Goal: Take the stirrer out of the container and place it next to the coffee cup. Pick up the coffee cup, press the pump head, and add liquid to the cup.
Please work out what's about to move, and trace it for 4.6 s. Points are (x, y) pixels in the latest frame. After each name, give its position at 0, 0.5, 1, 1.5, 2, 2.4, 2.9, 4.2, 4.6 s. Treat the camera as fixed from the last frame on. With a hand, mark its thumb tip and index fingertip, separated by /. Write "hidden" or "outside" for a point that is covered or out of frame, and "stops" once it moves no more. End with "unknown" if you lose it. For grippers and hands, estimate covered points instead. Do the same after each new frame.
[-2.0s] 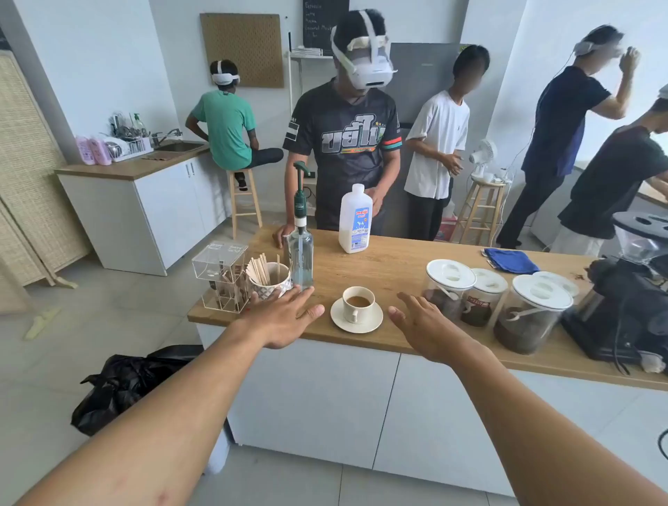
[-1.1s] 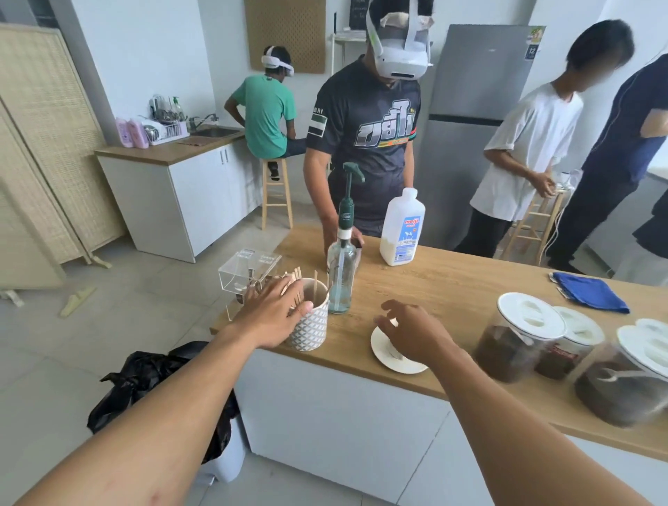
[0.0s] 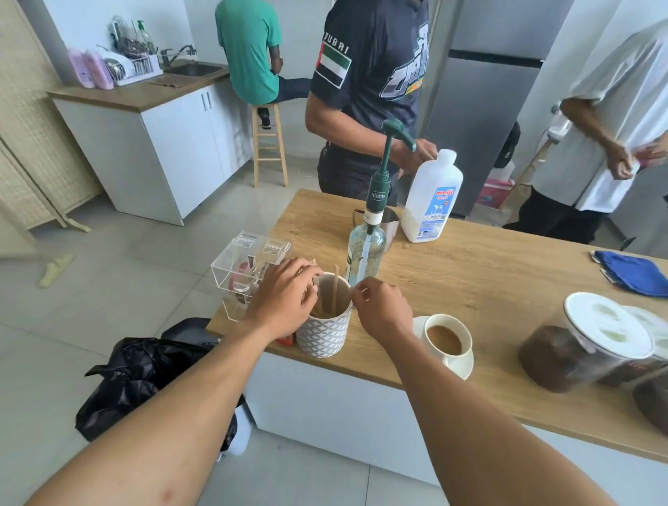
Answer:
wooden stirrer stick: (345, 302) (346, 296) (384, 277) (516, 288) (513, 354) (505, 361) (476, 363) (459, 357) (459, 355)
left hand: (312, 285)/(319, 273) (311, 283)/(317, 268) (335, 273)/(341, 256) (405, 279)/(408, 261) (435, 298)/(442, 270) (416, 309)/(418, 287) (414, 318)/(405, 302) (409, 325)/(400, 312) (405, 326)/(401, 315)
right hand: (355, 287)/(356, 291) (365, 283)/(357, 279) (416, 258)/(411, 257) (537, 269)/(538, 261) (571, 303)/(554, 296) (528, 313)/(520, 311) (479, 319)/(471, 317) (460, 318)/(457, 320) (470, 318)/(465, 318)

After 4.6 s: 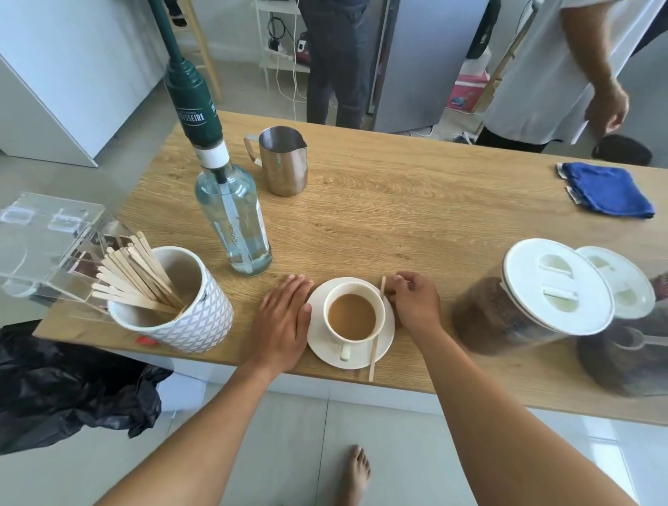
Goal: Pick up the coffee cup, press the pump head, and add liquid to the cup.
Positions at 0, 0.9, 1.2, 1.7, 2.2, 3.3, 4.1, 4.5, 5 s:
white coffee cup: (353, 315) (353, 315) (353, 315) (353, 315) (352, 313) (348, 295) (299, 241) (255, 203) (229, 173)
left hand: (306, 301)/(309, 282) (288, 339)/(295, 302) (298, 322)/(298, 286) (332, 339)/(322, 277) (340, 344)/(328, 278) (335, 334)/(335, 279) (260, 290)/(281, 231) (207, 254)/(239, 187) (135, 144)/(145, 101)
right hand: (398, 276)/(393, 275) (412, 337)/(409, 338) (410, 352)/(408, 352) (378, 352)/(400, 309) (353, 351)/(369, 298) (337, 346)/(356, 286) (272, 311)/(294, 227) (239, 273)/(242, 217) (176, 234)/(234, 145)

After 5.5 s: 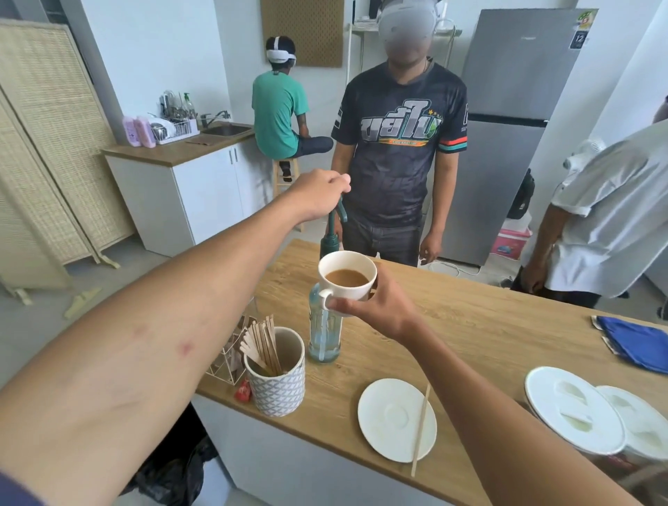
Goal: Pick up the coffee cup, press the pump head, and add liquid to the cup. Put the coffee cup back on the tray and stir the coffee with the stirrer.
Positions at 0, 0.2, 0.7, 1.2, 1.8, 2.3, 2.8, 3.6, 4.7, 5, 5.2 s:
white coffee cup: (347, 279) (346, 275) (347, 277) (347, 272) (347, 270) (348, 267) (364, 283) (412, 333) (405, 382) (402, 391) (402, 395)
green pump head: (337, 201) (338, 207) (337, 209) (339, 211) (331, 224) (340, 205) stops
left hand: (347, 176)/(351, 195) (343, 194)/(351, 209) (337, 196)/(340, 211) (338, 196)/(340, 213) (337, 199)/(338, 218) (344, 171)/(344, 187) (322, 268)/(328, 259) (394, 355)/(402, 319) (396, 406)/(392, 368) (394, 414)/(390, 379) (393, 414)/(384, 375)
right hand: (327, 302)/(353, 266) (326, 299)/(351, 264) (329, 300)/(354, 264) (327, 294)/(352, 261) (326, 292)/(351, 259) (329, 293)/(354, 256) (345, 310)/(369, 268) (400, 362)/(417, 318) (408, 413)/(414, 372) (406, 421)/(413, 383) (407, 424)/(414, 386)

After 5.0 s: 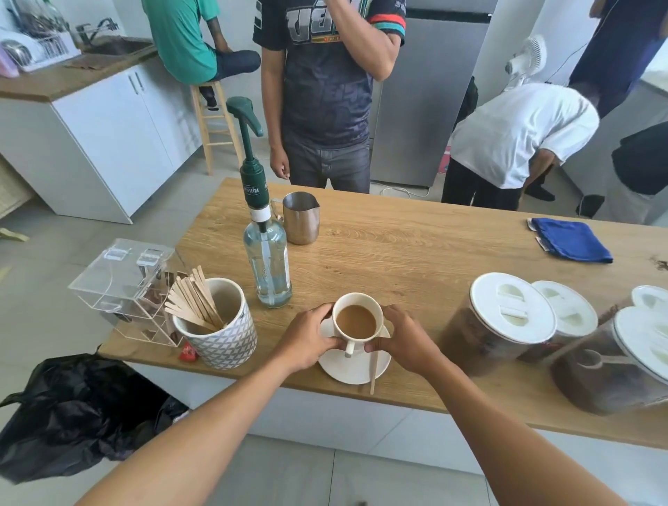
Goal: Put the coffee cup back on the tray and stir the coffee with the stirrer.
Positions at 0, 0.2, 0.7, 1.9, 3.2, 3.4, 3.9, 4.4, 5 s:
wooden stirrer stick: (374, 358) (374, 358) (374, 358) (374, 358) (374, 358) (374, 358) (374, 358) (374, 347) (393, 320)
left hand: (350, 343)/(343, 310) (349, 343)/(338, 308) (347, 347)/(333, 311) (346, 353)/(337, 318) (309, 337)/(310, 318) (304, 336)/(304, 322) (304, 341)/(303, 317) stops
right hand: (362, 347)/(367, 310) (363, 350)/(368, 313) (360, 354)/(365, 314) (358, 357)/(366, 318) (395, 360)/(405, 341) (396, 357)/(405, 341) (396, 323)/(394, 322) (382, 309)/(393, 326) (403, 272)/(405, 281)

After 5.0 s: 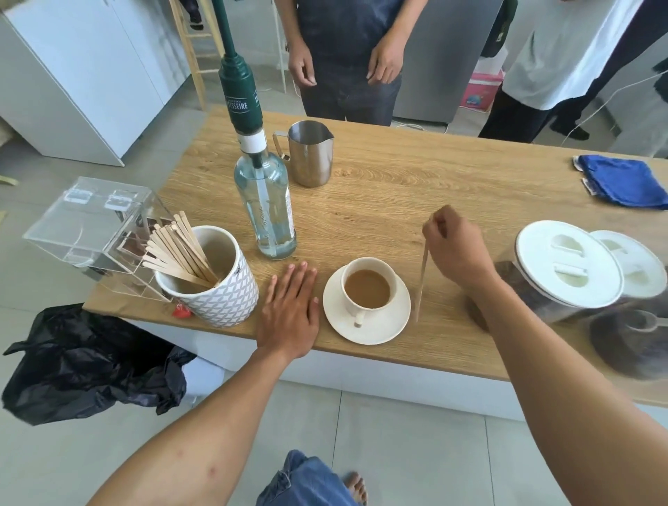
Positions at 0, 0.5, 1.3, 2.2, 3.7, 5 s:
wooden stirrer stick: (422, 280) (437, 237) (411, 272) (412, 276) (398, 274) (398, 274)
right hand: (431, 220)/(432, 231) (470, 208)/(461, 209) (425, 260)/(416, 266) (426, 261)/(414, 268) (420, 266)/(407, 270) (420, 263)/(405, 269)

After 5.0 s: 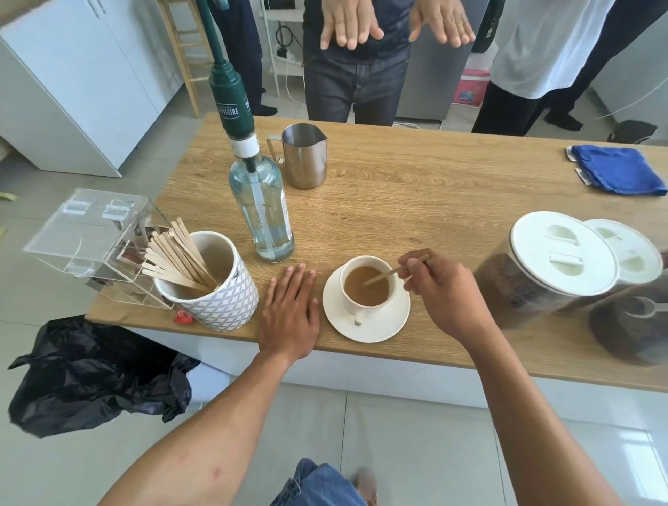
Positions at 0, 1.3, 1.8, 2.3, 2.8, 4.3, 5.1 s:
wooden stirrer stick: (395, 271) (405, 269) (411, 272) (406, 278) (397, 279) (405, 269) (410, 273)

